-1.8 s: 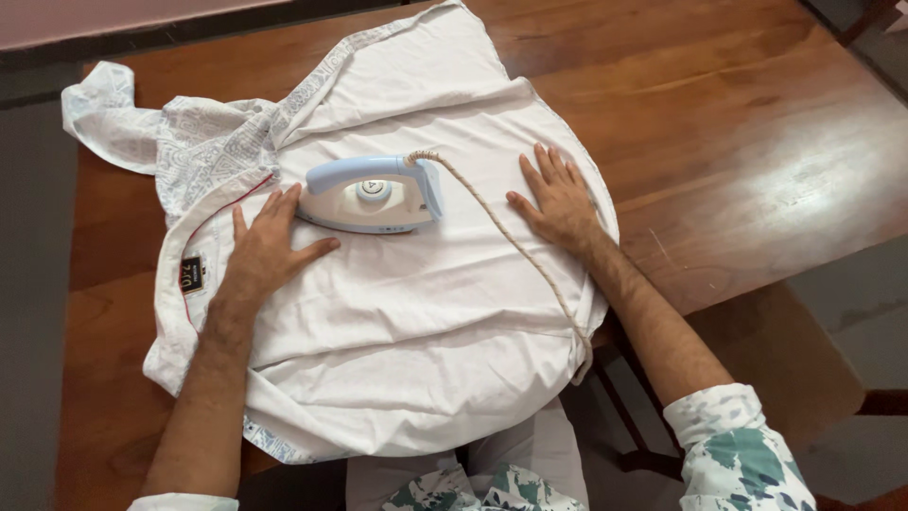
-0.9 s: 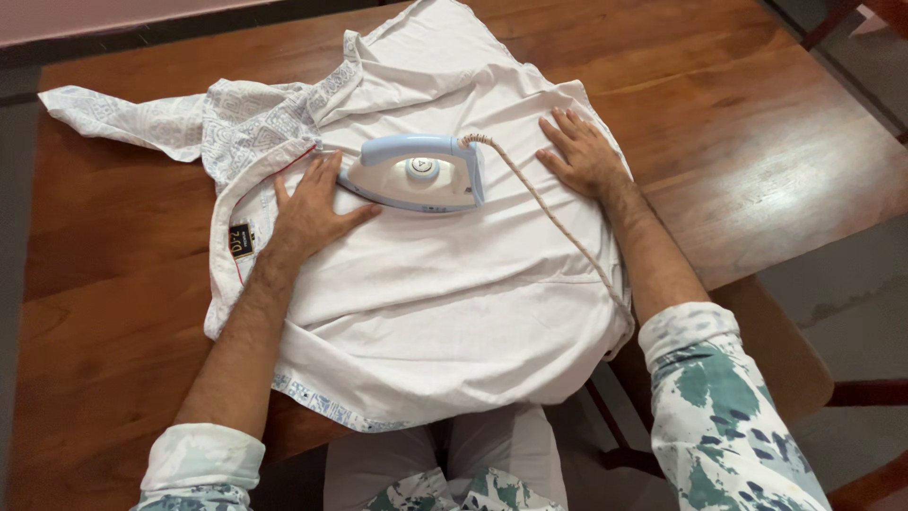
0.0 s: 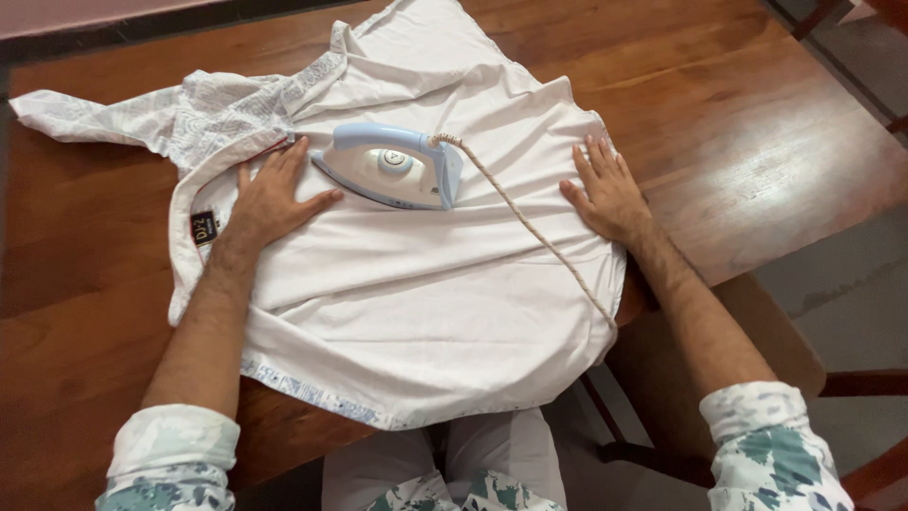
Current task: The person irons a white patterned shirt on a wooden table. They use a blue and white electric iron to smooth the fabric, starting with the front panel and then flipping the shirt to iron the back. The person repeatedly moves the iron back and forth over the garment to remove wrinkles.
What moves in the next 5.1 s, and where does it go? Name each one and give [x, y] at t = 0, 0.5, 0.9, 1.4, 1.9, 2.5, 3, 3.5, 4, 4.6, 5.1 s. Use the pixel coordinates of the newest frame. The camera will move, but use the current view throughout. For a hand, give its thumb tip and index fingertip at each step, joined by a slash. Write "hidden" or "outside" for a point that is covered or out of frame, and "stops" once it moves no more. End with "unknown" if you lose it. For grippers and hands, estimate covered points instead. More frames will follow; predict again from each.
blue and white electric iron: [392, 168] [400, 175] [391, 184] [391, 184] [391, 184] [391, 184] [391, 188] [435, 179] [462, 246] [492, 243] [492, 251]
white patterned shirt: [400, 224] [415, 228] [413, 235] [413, 238] [404, 246] [394, 248] [397, 238] [385, 242] [385, 242] [382, 244] [380, 252]
left hand: [342, 198]/[301, 136] [340, 192]/[309, 146] [354, 290]/[325, 221] [392, 280]/[397, 255] [367, 308]/[373, 251] [357, 335]/[369, 291] [338, 238]/[321, 204] [326, 235]/[303, 201] [312, 233]/[284, 198] [439, 365]/[434, 356] [371, 268]/[369, 251]
right hand: [566, 185]/[579, 146] [574, 166]/[585, 132] [453, 359]/[435, 305] [470, 401]/[442, 359] [469, 405]/[452, 342] [478, 363]/[468, 339] [388, 186]/[378, 136] [455, 156]/[436, 125] [486, 224]/[462, 198] [516, 223]/[494, 197] [500, 237]/[488, 207]

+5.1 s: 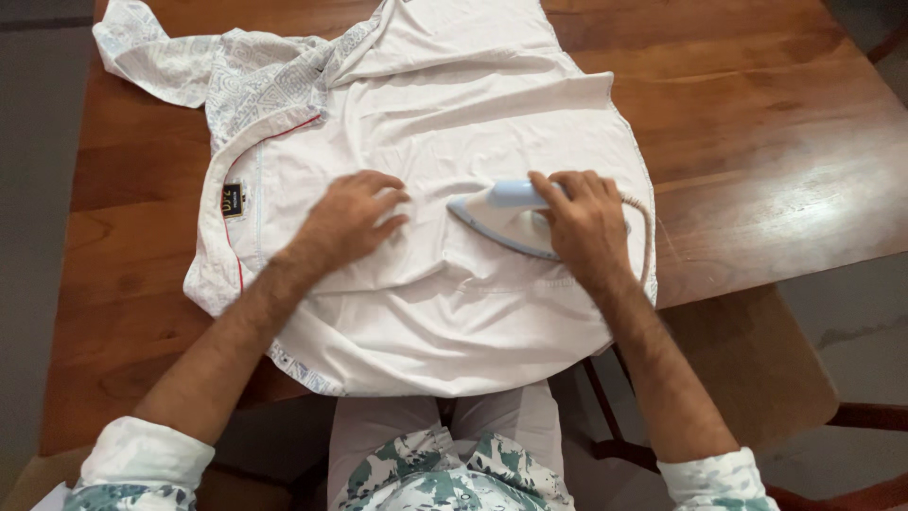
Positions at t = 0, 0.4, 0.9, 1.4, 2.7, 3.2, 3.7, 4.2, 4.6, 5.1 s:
blue and white electric iron: [532, 219] [520, 232] [615, 199] [566, 197] [621, 171] [550, 186] [446, 229] [478, 203] [581, 185] [547, 195]
left hand: [405, 222]/[406, 205] [370, 224]/[360, 173] [374, 227]/[348, 170] [380, 222]/[380, 208] unknown
right hand: [538, 208]/[533, 175] [530, 226]/[521, 188] [624, 186]/[633, 149] [580, 186]/[582, 146] [632, 157]/[644, 126] [561, 177]/[561, 138] [456, 219]/[436, 180] [474, 193]/[473, 159] [578, 169]/[588, 138] [545, 187]/[547, 154]

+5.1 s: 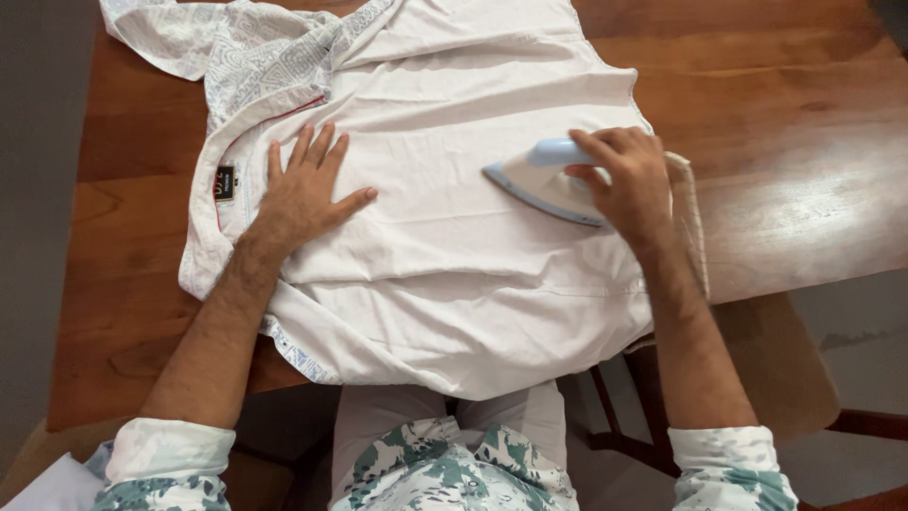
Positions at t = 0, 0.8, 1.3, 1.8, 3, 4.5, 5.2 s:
blue and white electric iron: [567, 180] [532, 189] [550, 183] [587, 201] [595, 216] [591, 241] [639, 216]
left hand: [372, 195]/[340, 137] [421, 186]/[418, 145] [560, 179]/[562, 140] [603, 191]/[608, 161] [485, 275]/[466, 184] [517, 332]/[528, 325] [482, 270]/[478, 202]
right hand: [567, 171]/[572, 137] [605, 266]/[607, 255] [633, 281]/[645, 256] [661, 298]/[677, 272] [653, 244]/[656, 225] [598, 240]/[579, 204] [642, 206]/[631, 172]

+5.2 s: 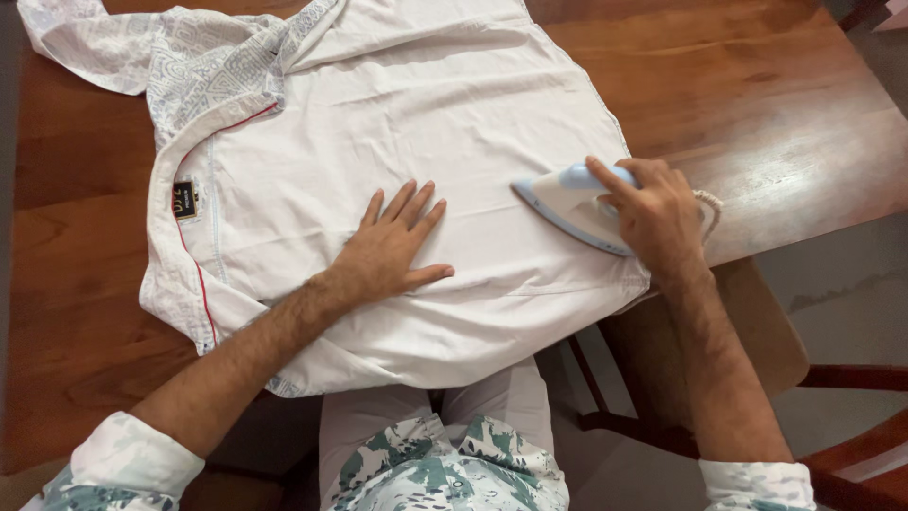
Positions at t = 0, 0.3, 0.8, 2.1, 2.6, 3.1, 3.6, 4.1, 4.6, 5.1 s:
blue and white electric iron: [596, 207] [600, 200] [519, 233] [595, 159] [598, 203] [596, 241] [510, 232] [447, 195] [547, 125] [469, 120]
left hand: [448, 273]/[439, 204] [444, 271]/[432, 205] [371, 208]/[361, 168] [340, 213]/[314, 161] [337, 210]/[313, 158] [333, 211]/[309, 159] [336, 229]/[294, 159] [340, 233]/[283, 157] stops
right hand: [599, 197]/[585, 164] [605, 185]/[592, 150] [526, 224]/[502, 192] [598, 146]/[596, 104] [607, 194]/[590, 161] [615, 229]/[586, 201] [520, 228]/[494, 197] [455, 185]/[426, 155] [548, 106]/[552, 64] [469, 103]/[468, 66]

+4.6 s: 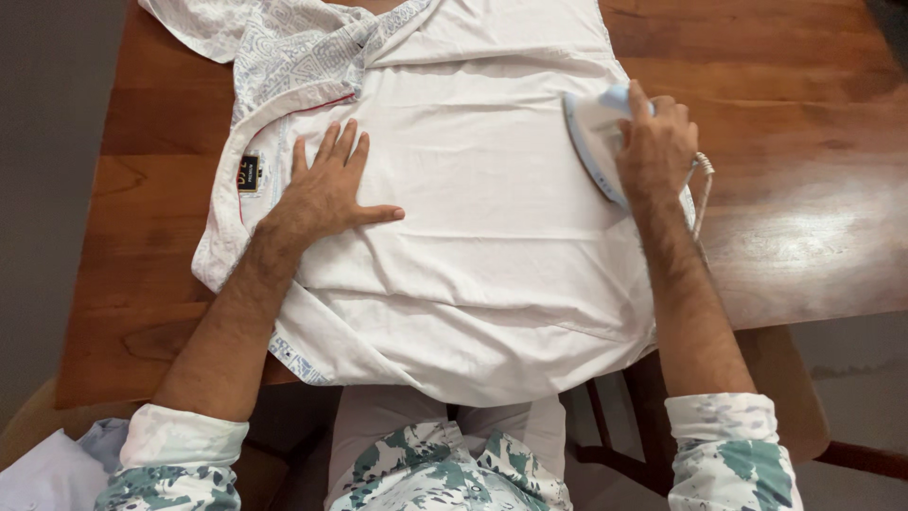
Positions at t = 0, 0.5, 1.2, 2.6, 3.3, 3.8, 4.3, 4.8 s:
blue and white electric iron: [619, 143] [544, 128] [540, 108] [593, 230] [633, 212] [560, 209] [492, 196] [502, 195]
left hand: [399, 219]/[359, 137] [397, 219]/[356, 136] [395, 223]/[354, 140] [390, 213]/[351, 134] [396, 212]/[355, 133] [436, 217]/[440, 161] [404, 206]/[403, 139] [394, 187]/[391, 135]
right hand: [622, 125]/[635, 85] [546, 111]/[553, 76] [549, 89]/[544, 50] [625, 216]/[604, 187] [651, 199]/[644, 171] [588, 196]/[563, 165] [504, 187]/[486, 150] [623, 225]/[653, 193]

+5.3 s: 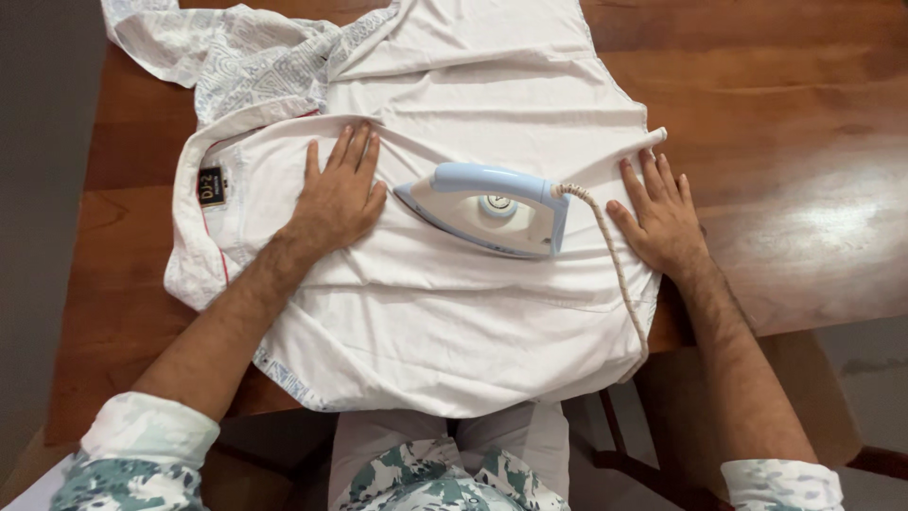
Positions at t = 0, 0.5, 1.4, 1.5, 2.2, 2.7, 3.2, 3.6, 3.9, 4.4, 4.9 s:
blue and white electric iron: [490, 210] [502, 165] [499, 165] [499, 165] [499, 165] [499, 165] [484, 172] [474, 197] [485, 211] [570, 215] [577, 210]
white patterned shirt: [421, 204] [435, 183] [441, 208] [441, 207] [438, 204] [425, 208] [417, 212] stops
left hand: [380, 187]/[370, 136] [390, 149]/[376, 100] [405, 255]/[421, 249] [404, 263]/[421, 258] [400, 215]/[372, 162] [402, 201]/[368, 151] [390, 192]/[384, 149] [372, 194]/[381, 148] [366, 190]/[381, 147] [366, 188]/[386, 150] [366, 191]/[390, 155]
right hand: [612, 207]/[626, 161] [621, 165]/[635, 123] [534, 313]/[537, 256] [537, 330]/[538, 271] [565, 286]/[610, 247] [540, 248]/[543, 215] [466, 166]/[466, 123] [461, 196]/[458, 157] [472, 209]/[472, 172] [564, 216]/[568, 171] [729, 230]/[716, 242]

